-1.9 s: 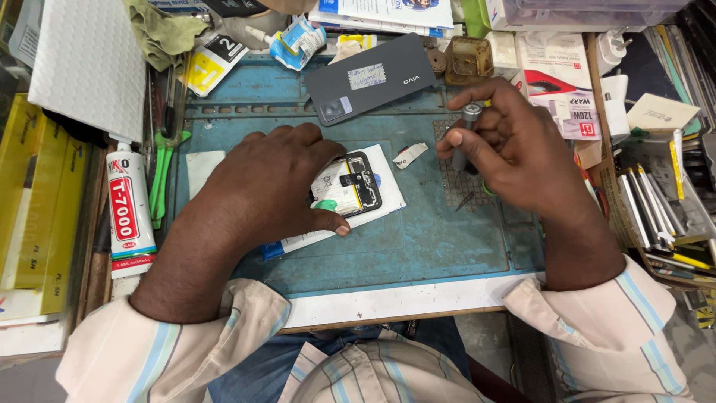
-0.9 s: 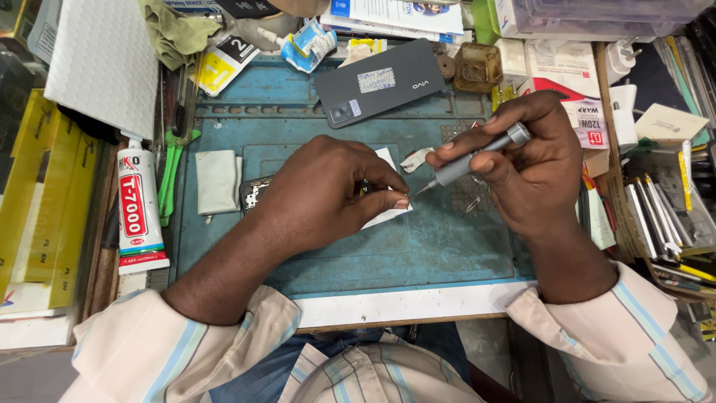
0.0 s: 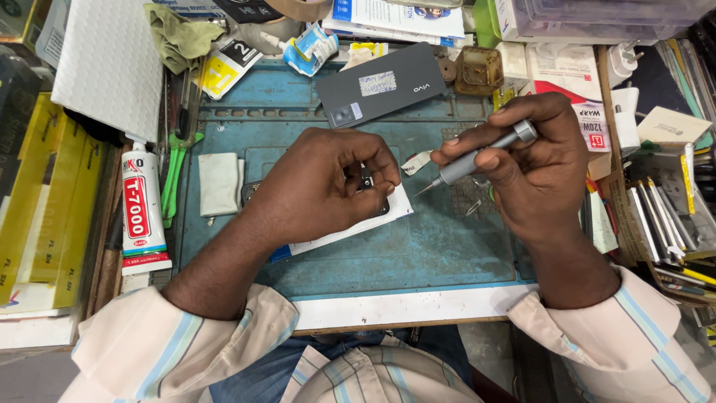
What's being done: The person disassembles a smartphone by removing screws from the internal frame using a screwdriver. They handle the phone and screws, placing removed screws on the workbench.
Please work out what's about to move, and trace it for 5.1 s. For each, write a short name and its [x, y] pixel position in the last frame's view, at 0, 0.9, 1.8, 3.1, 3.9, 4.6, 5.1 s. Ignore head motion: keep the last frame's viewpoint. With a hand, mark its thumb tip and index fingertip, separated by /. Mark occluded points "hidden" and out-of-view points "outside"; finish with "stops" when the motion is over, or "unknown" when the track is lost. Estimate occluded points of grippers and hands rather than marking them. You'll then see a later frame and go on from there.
gray precision screwdriver: [475, 160] [478, 152] [474, 158] [437, 167] [396, 189] [386, 197] [388, 194]
opened smartphone with exposed battery: [360, 188] [360, 188] [360, 188] [360, 188] [324, 196] stops
left hand: [389, 196]/[390, 184] [403, 202]/[392, 200] [408, 195]/[396, 196] [356, 186]/[349, 150] [315, 248]/[317, 156] stops
right hand: [488, 155]/[498, 125] [491, 149]/[501, 113] [489, 160]/[500, 124] [429, 185]/[449, 117] [393, 206]/[387, 147] [385, 213]/[373, 157] [391, 209]/[380, 156]

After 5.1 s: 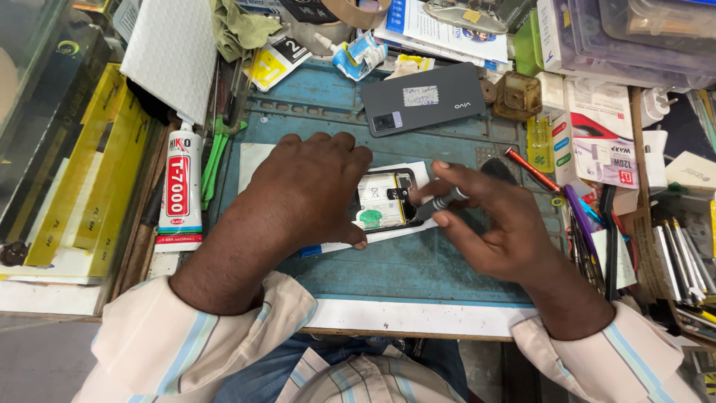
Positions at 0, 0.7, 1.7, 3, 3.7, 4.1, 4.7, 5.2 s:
gray precision screwdriver: [440, 203] [441, 205] [441, 206] [505, 156] [507, 154] [499, 157] [495, 165] [499, 170]
opened smartphone with exposed battery: [367, 203] [369, 203] [368, 204] [377, 204] [376, 205] [377, 204] [383, 221] [388, 230]
left hand: [354, 251]/[362, 161] [354, 251]/[362, 160] [355, 252]/[365, 161] [356, 250]/[365, 166] [356, 250]/[364, 165] [356, 250]/[366, 166] [411, 232]/[399, 186] [421, 198]/[417, 192]
right hand: [439, 218]/[439, 165] [437, 227]/[441, 172] [435, 231]/[436, 170] [488, 173]/[498, 113] [493, 163]/[507, 105] [487, 167]/[503, 110] [486, 172]/[527, 133] [488, 179]/[531, 145]

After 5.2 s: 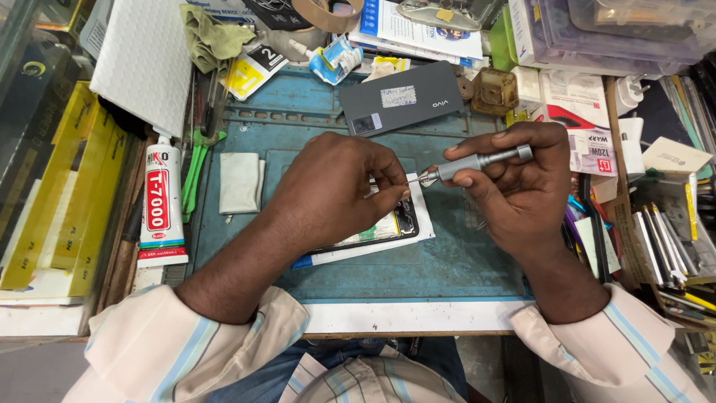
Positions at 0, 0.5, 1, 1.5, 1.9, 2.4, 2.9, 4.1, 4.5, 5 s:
gray precision screwdriver: [474, 165] [474, 164] [476, 164] [474, 167] [464, 172] [329, 188] [333, 180] [330, 191] [318, 191] [317, 191]
opened smartphone with exposed battery: [367, 228] [367, 228] [367, 228] [367, 228] [327, 236] [309, 231] [314, 221] stops
left hand: [401, 196]/[397, 190] [402, 193]/[404, 189] [410, 195]/[409, 190] [393, 206]/[403, 174] [309, 215]/[297, 196] [287, 220]/[276, 197] [292, 217]/[276, 194] [292, 219]/[276, 194] [294, 219]/[278, 190] [295, 221]/[280, 196]
right hand: [465, 174]/[503, 138] [466, 175]/[499, 137] [465, 178]/[500, 130] [465, 179]/[499, 129] [450, 180]/[492, 116] [324, 203]/[318, 144] [329, 195]/[321, 138] [324, 214]/[310, 157] [327, 210]/[305, 153] [321, 208]/[298, 154]

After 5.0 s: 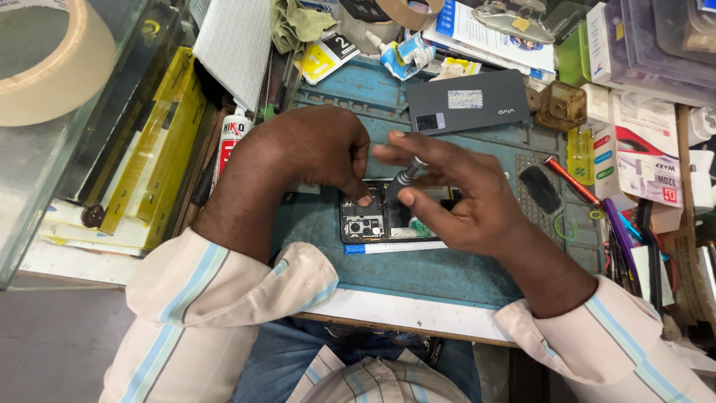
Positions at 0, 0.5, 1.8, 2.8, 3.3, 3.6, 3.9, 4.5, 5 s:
gray precision screwdriver: [405, 178] [403, 181] [460, 148] [558, 165] [542, 200] [547, 184] [540, 202] [558, 155] [551, 151]
left hand: [360, 208]/[347, 181] [359, 207]/[344, 181] [364, 207]/[349, 183] [383, 215]/[359, 182] stops
right hand: [403, 196]/[396, 138] [396, 200]/[389, 139] [447, 161]/[474, 92] [557, 189]/[525, 146] [533, 208]/[509, 176] [533, 192]/[519, 160] [529, 209]/[502, 179] [536, 171]/[542, 129] [525, 169]/[541, 124]

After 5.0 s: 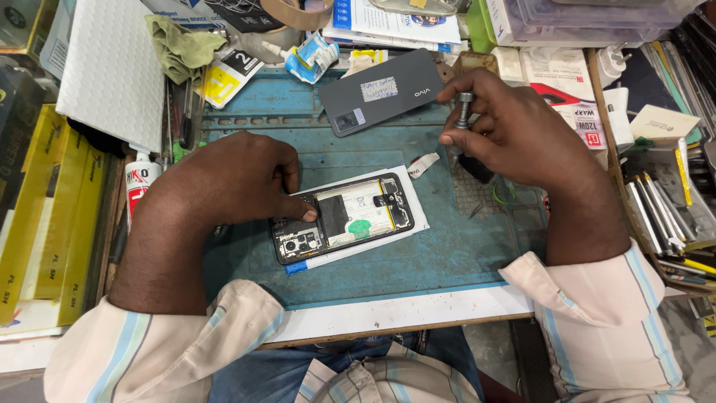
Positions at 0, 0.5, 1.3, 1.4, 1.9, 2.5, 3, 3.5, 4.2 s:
gray precision screwdriver: [462, 121] [462, 120] [410, 144] [410, 144] [432, 122] [427, 112] [352, 202] [335, 217] [322, 223]
left hand: [311, 223]/[284, 192] [313, 224]/[286, 189] [362, 187]/[360, 176] [361, 184]/[359, 174] [365, 163]/[366, 165] [358, 138]/[362, 139] [295, 221]/[280, 190] [292, 223]/[276, 197] [292, 223]/[274, 196]
right hand: [443, 144]/[447, 95] [446, 138]/[451, 92] [393, 159]/[414, 117] [394, 159]/[415, 115] [423, 137]/[461, 81] [418, 130]/[464, 56] [349, 218]/[344, 159] [337, 232]/[317, 186] [322, 247]/[301, 194]

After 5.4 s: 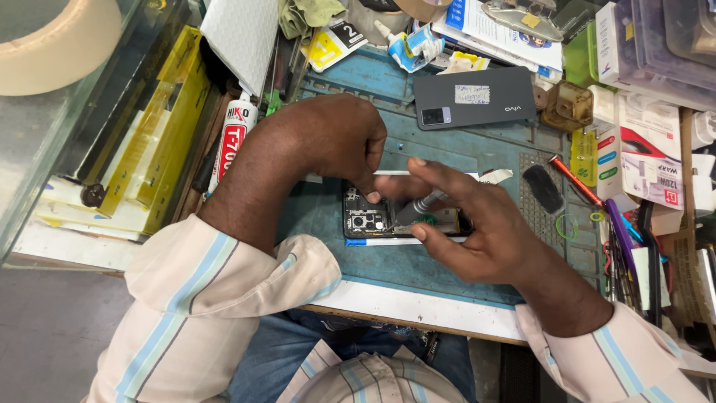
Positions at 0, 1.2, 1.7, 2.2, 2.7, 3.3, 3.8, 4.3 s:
gray precision screwdriver: [418, 206] [421, 210] [417, 213] [522, 146] [546, 149] [537, 156] [530, 143] [523, 148]
left hand: [367, 205]/[358, 175] [367, 203]/[359, 174] [368, 204]/[359, 175] [375, 215]/[379, 163] [381, 243]/[397, 168] [405, 222]/[395, 157] [439, 189]/[439, 173] [445, 179]/[444, 170]
right hand: [414, 233]/[414, 164] [406, 240]/[408, 169] [404, 234]/[404, 178] [493, 169]/[552, 86] [528, 175]/[533, 115] [518, 184]/[520, 129] [502, 157]/[555, 104] [492, 163]/[545, 108]

